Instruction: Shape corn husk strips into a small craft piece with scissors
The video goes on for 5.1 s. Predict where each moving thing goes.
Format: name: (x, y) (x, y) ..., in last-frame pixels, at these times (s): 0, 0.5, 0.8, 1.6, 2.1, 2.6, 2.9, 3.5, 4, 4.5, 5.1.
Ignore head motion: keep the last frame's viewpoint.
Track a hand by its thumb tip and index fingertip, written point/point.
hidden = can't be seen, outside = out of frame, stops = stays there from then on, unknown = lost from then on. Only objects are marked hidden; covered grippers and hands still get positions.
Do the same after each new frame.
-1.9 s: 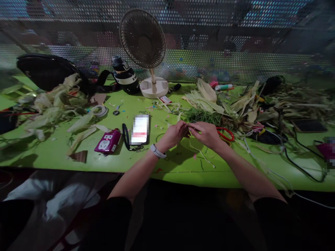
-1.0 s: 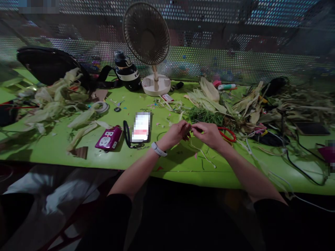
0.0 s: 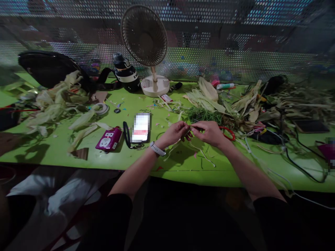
pale green corn husk strip: (183, 137) (182, 138) (183, 135) (182, 138) (182, 135) (182, 135) (183, 136) (190, 128) (190, 127) (190, 126) (189, 124)

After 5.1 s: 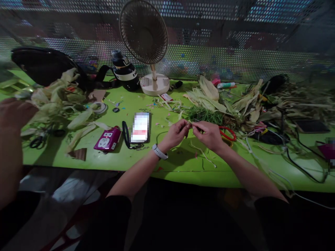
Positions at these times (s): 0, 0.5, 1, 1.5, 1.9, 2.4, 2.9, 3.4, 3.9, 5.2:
pale green corn husk strip: (190, 123) (182, 135) (188, 126) (181, 140) (182, 138) (183, 138) (182, 137) (183, 132) (191, 129) (189, 124)
left hand: (193, 125)/(189, 130) (193, 123)/(188, 131) (191, 123)/(189, 130) (193, 124)/(187, 132) (192, 123)/(187, 130) (191, 121)/(185, 130) (192, 125)/(186, 132) (184, 117)/(181, 127) (196, 129)/(188, 133) (191, 123)/(188, 129)
right hand: (194, 127)/(189, 127) (192, 129)/(190, 126) (191, 129)/(187, 126) (192, 130)/(190, 130) (187, 130)/(191, 130) (191, 130)/(195, 132) (191, 129)/(190, 129) (192, 130)/(192, 130) (193, 129)/(192, 131) (191, 127)/(189, 130)

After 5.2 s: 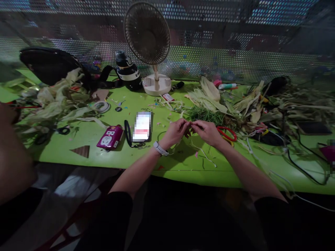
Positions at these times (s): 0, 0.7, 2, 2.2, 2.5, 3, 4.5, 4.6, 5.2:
pale green corn husk strip: (190, 124) (187, 133) (192, 130) (191, 131) (192, 127) (191, 125) (190, 127) (191, 125) (198, 122)
left hand: (192, 122)/(189, 129) (192, 124)/(188, 130) (195, 128)/(188, 131) (195, 131)/(188, 131) (194, 129)/(189, 131) (194, 127)/(192, 128) (193, 125)/(194, 125) (193, 125)/(194, 123) (197, 132)/(193, 136)
right hand: (192, 127)/(190, 129) (190, 131)/(193, 131) (193, 130)/(193, 131) (193, 130)/(194, 131) (195, 129)/(194, 130) (195, 126)/(195, 129) (192, 128)/(194, 129) (193, 127)/(195, 129) (199, 117)/(203, 121)

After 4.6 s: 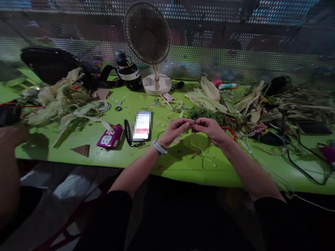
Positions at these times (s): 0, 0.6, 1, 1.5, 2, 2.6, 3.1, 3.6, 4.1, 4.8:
pale green corn husk strip: (191, 125) (197, 121) (205, 123) (196, 142) (195, 129) (182, 113) (182, 111) (185, 112) (187, 114) (195, 123)
scissors with red and yellow handles: (227, 132) (227, 132) (227, 132) (227, 132) (227, 132) (214, 132) (212, 132) (202, 131) (202, 130) (204, 136)
left hand: (193, 125)/(194, 123) (196, 132)/(192, 135) (190, 159)/(190, 159) (196, 140)/(196, 137) (194, 134)/(192, 130) (184, 115)/(181, 113) (181, 112)/(178, 112) (184, 115)/(181, 114) (186, 117)/(184, 116) (195, 125)/(192, 123)
right hand: (193, 127)/(195, 128) (199, 117)/(203, 120) (206, 118)/(208, 120) (195, 137)/(197, 139) (202, 127)/(200, 127) (220, 139)/(221, 134) (210, 143)/(217, 141) (200, 139)/(207, 137) (200, 136)/(208, 137) (200, 125)/(201, 128)

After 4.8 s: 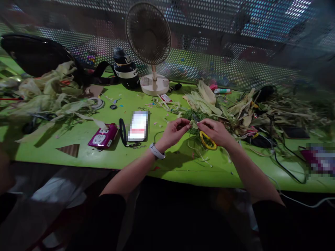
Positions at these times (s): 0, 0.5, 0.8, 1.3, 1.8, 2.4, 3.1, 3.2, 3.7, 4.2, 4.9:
left hand: (193, 127)/(191, 125) (190, 131)/(191, 129) (189, 135)/(190, 133) (189, 127)/(189, 126) (188, 128)/(187, 123) (192, 124)/(188, 131) (190, 125)/(188, 130) (190, 126)/(188, 130) (192, 129)/(186, 133) (191, 126)/(189, 133) (189, 127)/(187, 130)
right hand: (198, 127)/(199, 130) (195, 130)/(197, 133) (191, 130)/(193, 132) (191, 126)/(193, 130) (192, 128)/(193, 131) (191, 128)/(192, 131) (191, 130)/(190, 131) (192, 130)/(189, 130) (191, 131)/(188, 132) (191, 131)/(189, 131) (192, 130)/(186, 129)

